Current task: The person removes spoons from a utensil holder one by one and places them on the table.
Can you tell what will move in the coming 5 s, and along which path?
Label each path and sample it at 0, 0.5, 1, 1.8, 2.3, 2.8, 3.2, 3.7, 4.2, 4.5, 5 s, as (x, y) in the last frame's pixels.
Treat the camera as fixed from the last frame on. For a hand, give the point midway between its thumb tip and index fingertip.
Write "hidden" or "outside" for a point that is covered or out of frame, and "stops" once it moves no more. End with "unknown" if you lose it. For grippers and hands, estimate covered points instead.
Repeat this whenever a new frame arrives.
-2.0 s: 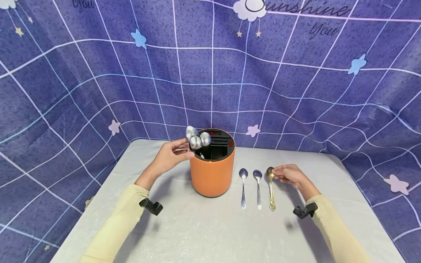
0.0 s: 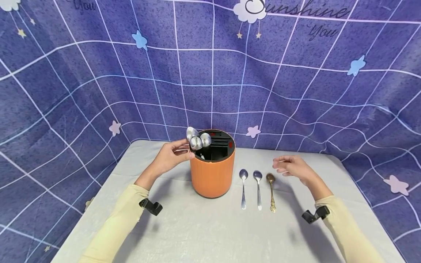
long all-silver spoon: (205, 142) (205, 142) (205, 142) (205, 142) (205, 142) (205, 142) (206, 142) (206, 141) (208, 139) (210, 135) (213, 125)
right hand: (269, 163) (256, 144) (235, 134) (207, 133) (204, 139) (204, 141) (204, 141) (205, 135) (207, 127) (210, 123) (213, 111)

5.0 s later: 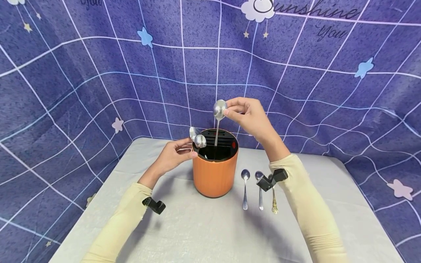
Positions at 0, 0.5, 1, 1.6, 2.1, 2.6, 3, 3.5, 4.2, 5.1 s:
long all-silver spoon: (218, 124) (223, 114) (241, 116) (269, 127) (283, 139) (289, 156) (292, 169) (294, 181) (293, 188) (291, 192)
right hand: (218, 110) (224, 96) (244, 94) (270, 106) (282, 119) (289, 137) (290, 148) (289, 161) (287, 169) (283, 174)

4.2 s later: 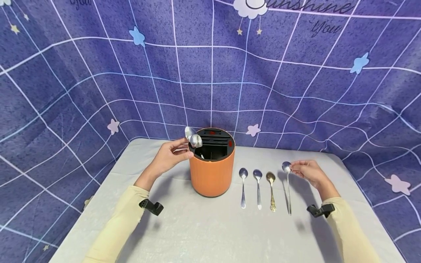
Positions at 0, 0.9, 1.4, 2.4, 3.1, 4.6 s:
right hand: (284, 167) (280, 172) (281, 174) (284, 161) (252, 131) (195, 138)

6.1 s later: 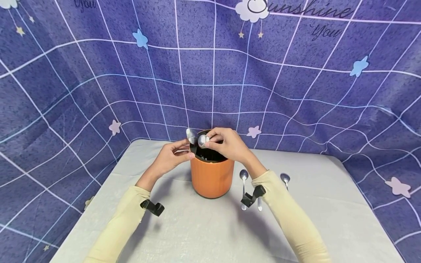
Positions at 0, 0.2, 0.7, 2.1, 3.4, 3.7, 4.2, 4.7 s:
long cream-handled spoon: (204, 145) (205, 145) (209, 141) (219, 121) (275, 140) (285, 150) (296, 163) (303, 177)
right hand: (201, 142) (202, 140) (205, 128) (218, 99) (277, 117) (286, 126) (294, 141) (298, 155)

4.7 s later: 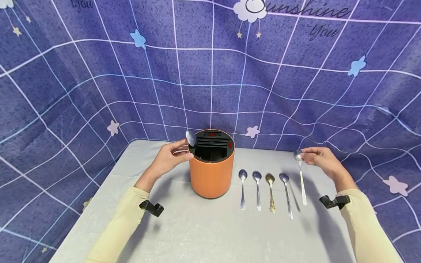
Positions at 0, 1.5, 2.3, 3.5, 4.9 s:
long cream-handled spoon: (301, 177) (302, 194) stops
right hand: (296, 154) (295, 174) (293, 177) (295, 150) (211, 127)

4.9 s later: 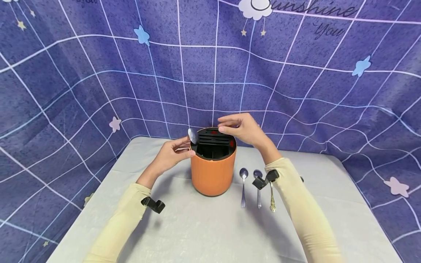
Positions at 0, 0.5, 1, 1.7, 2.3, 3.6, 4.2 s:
large white-handled spoon: (193, 137) (193, 137) (193, 137) (196, 137) (198, 137) (210, 119) (231, 116)
right hand: (214, 125) (197, 128) (191, 132) (193, 135) (195, 134) (209, 101) (233, 95)

